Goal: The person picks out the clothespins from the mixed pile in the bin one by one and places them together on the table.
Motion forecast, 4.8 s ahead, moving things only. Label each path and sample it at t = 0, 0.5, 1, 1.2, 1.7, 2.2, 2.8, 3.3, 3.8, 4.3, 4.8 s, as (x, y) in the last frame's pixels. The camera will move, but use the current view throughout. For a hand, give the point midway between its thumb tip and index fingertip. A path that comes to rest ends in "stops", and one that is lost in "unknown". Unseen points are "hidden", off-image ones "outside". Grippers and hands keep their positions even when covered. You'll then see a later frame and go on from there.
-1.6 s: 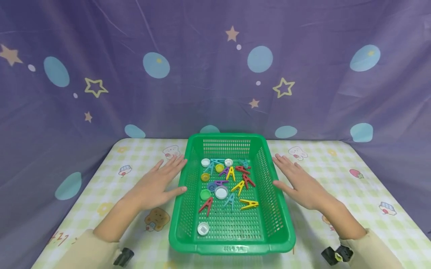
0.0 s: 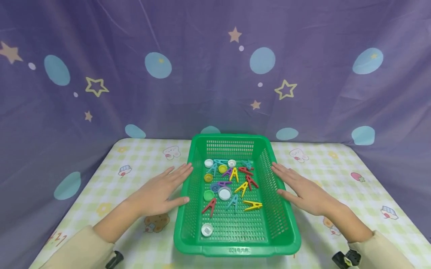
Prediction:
green plastic basket: (234, 194) (235, 195) (236, 195) (236, 194) (243, 192) (250, 190) stops
right hand: (269, 179) (270, 179) (269, 178) (269, 179) (275, 177) (279, 175) (282, 174) (281, 174) (283, 177) stops

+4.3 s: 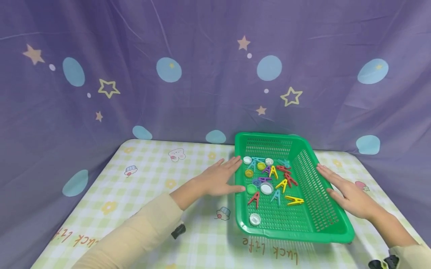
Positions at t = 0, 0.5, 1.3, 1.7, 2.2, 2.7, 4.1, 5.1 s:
left hand: (240, 173) (246, 171) (273, 160) (276, 156) (267, 163) unknown

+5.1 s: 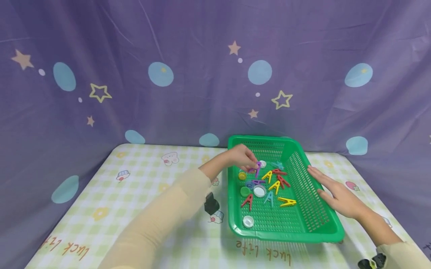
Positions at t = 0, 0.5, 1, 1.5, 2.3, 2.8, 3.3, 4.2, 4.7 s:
purple clothespin: (257, 168) (243, 168) (225, 162) (211, 164) (209, 172) (209, 173) stops
left hand: (253, 167) (240, 165) (222, 160) (207, 162) (204, 170) (204, 171) (204, 171) (205, 172) (206, 164)

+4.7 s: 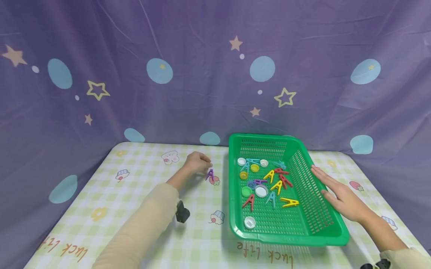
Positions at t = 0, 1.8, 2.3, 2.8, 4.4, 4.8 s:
light blue clothespin: (246, 167) hidden hidden hidden (251, 178) (254, 176)
left hand: (206, 164) (249, 153) unknown

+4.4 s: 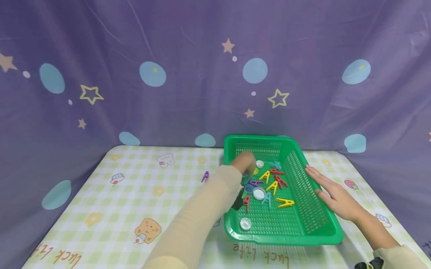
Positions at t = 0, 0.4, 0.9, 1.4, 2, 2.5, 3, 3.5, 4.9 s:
light blue clothespin: (246, 179) (250, 177) (250, 173) (246, 172) (240, 169) (230, 166) (218, 166) (207, 167) (196, 174)
left hand: (244, 172) (248, 170) (246, 164) (245, 167) (237, 165) (227, 163) (213, 163) (203, 163) (192, 170)

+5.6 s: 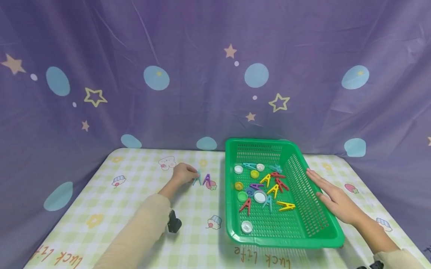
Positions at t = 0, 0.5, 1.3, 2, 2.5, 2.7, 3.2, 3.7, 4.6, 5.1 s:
left hand: (193, 174) (192, 168) (214, 147) (246, 145) (257, 161) (257, 171) (250, 185) unknown

